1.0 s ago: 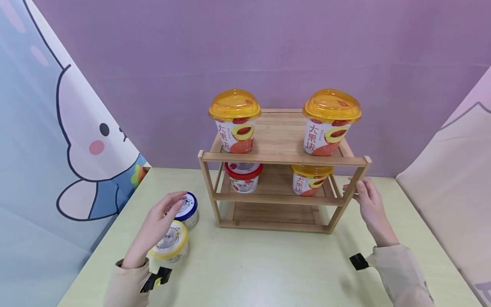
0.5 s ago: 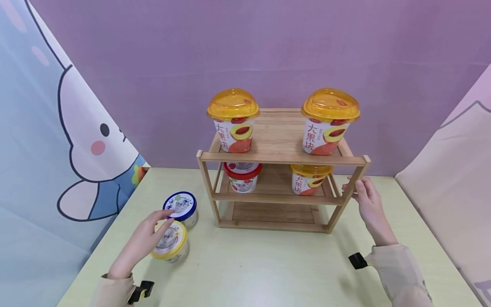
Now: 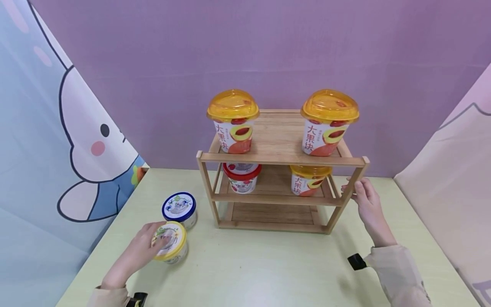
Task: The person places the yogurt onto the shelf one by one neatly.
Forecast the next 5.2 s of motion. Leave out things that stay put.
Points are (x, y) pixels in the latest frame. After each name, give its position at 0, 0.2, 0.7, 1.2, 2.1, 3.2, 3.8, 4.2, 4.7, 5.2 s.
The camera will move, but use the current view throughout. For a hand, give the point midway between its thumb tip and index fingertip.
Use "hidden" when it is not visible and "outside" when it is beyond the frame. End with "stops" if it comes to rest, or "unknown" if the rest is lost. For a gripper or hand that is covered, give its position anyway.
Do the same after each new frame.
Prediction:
white yogurt cup with yellow-rimmed lid: (171, 242) (171, 242) (172, 241) (174, 241) (172, 241) (175, 241) (191, 236) (207, 232) (228, 230) (251, 229)
left hand: (167, 231) (168, 236) (171, 240) (174, 239) (168, 238) (172, 241) (190, 236) (207, 232) (228, 230) (252, 230)

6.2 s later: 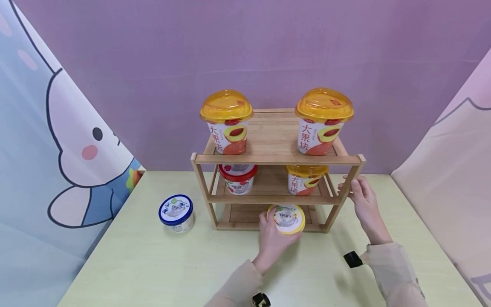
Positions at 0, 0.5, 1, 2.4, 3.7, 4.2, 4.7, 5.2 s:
white yogurt cup with yellow-rimmed lid: (287, 222) (294, 214) (300, 212) (302, 209) (302, 210) stops
left hand: (288, 220) (296, 214) (300, 208) (302, 199) (302, 202) (293, 209) (282, 220) (260, 224)

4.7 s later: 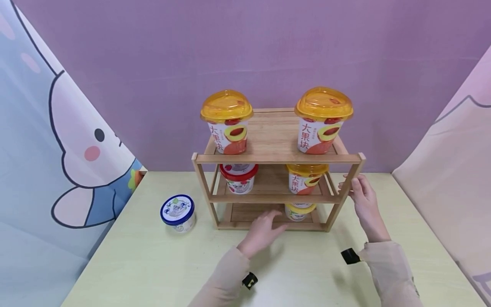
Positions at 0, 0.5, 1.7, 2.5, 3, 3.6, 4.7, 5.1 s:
left hand: (283, 219) (261, 223) (200, 222) (182, 215) (181, 215) (187, 212) (186, 208) (179, 207)

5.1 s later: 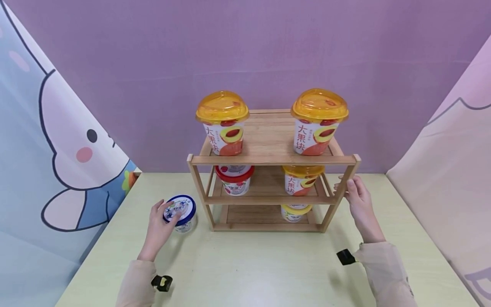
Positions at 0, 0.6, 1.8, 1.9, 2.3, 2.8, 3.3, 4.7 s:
white yogurt cup with blue-rimmed lid: (180, 213) (181, 213) (180, 214) (179, 214) (178, 217) (179, 221) (189, 226) (235, 223)
left hand: (174, 209) (177, 210) (178, 213) (177, 213) (176, 217) (179, 222) (189, 229) (235, 220)

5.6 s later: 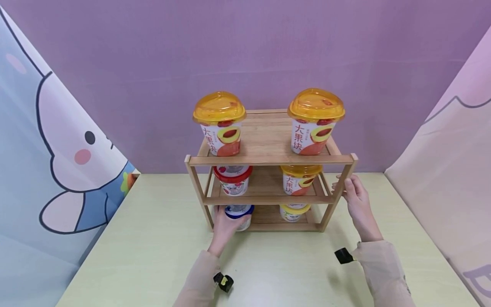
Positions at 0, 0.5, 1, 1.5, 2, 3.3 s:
left hand: (236, 204) (234, 200) (235, 200) (236, 199) (235, 201) (236, 232)

